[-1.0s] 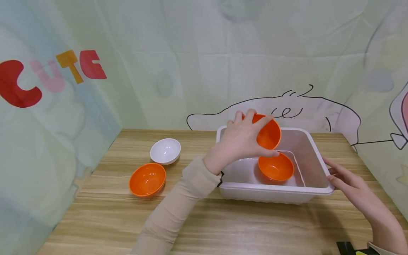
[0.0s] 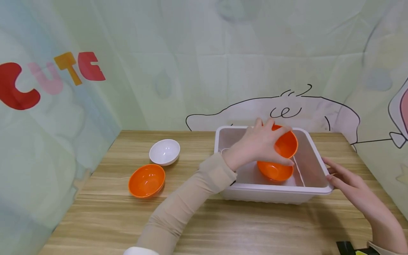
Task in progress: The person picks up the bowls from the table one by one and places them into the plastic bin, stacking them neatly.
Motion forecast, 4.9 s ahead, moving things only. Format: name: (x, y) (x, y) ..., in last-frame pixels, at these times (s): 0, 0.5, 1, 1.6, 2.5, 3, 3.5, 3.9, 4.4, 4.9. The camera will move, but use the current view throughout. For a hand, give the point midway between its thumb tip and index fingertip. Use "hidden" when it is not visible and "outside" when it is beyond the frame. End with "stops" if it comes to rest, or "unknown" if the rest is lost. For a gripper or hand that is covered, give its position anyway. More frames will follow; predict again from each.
orange plastic bowl: (281, 142) (283, 146) (280, 148) (280, 152) (279, 157) (277, 159) (277, 161) (275, 162) stops
left hand: (283, 145) (286, 149) (283, 151) (283, 154) (282, 161) (280, 163) stops

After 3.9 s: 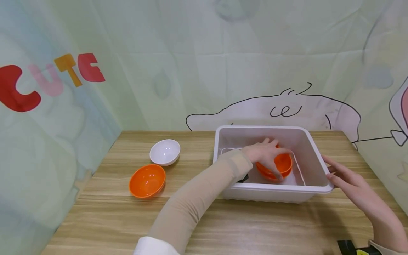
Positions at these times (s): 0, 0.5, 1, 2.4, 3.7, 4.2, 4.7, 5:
left hand: (278, 166) (277, 164) (278, 164) (288, 157) (283, 142) (274, 143) (265, 143) (256, 142)

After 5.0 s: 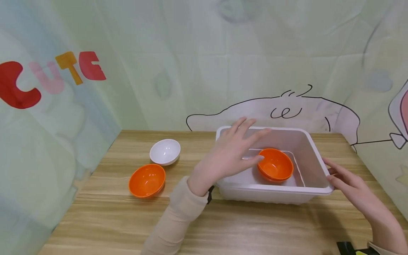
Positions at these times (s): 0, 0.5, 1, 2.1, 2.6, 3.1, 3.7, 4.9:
left hand: (257, 143) (239, 142) (223, 140) (191, 140) (181, 142) (173, 148) (165, 155) (157, 167)

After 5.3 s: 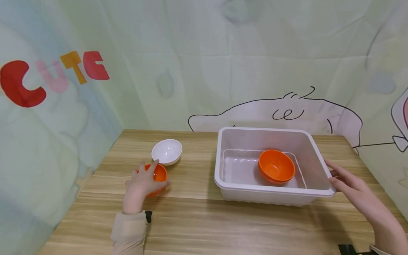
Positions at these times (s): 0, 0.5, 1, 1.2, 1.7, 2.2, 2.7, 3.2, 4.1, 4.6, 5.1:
orange plastic bowl: (149, 180) (149, 180) (149, 180) (149, 180) (151, 177) (157, 174) (167, 166) (177, 157) (200, 152) (213, 147) (228, 142)
left hand: (157, 170) (157, 169) (157, 169) (157, 169) (159, 167) (165, 165) (174, 158) (185, 150) (208, 147) (221, 143) (237, 139)

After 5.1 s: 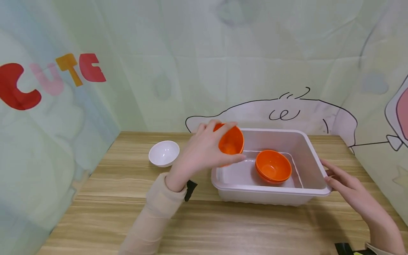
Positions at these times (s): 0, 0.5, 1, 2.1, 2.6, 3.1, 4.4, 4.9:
orange plastic bowl: (224, 143) (235, 139) (247, 136) (266, 142) (268, 148) (274, 151) (276, 160) (276, 162)
left hand: (233, 140) (244, 135) (255, 133) (273, 140) (275, 145) (281, 150) (284, 165) (284, 168)

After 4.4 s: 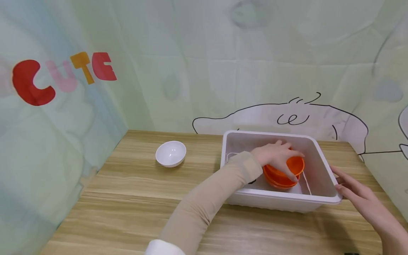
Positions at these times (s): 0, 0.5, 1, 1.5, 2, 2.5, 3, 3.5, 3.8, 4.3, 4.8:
left hand: (292, 169) (292, 172) (290, 174) (290, 174) (295, 169) (300, 166) (316, 170) (317, 167) (314, 162) (300, 160) (279, 155)

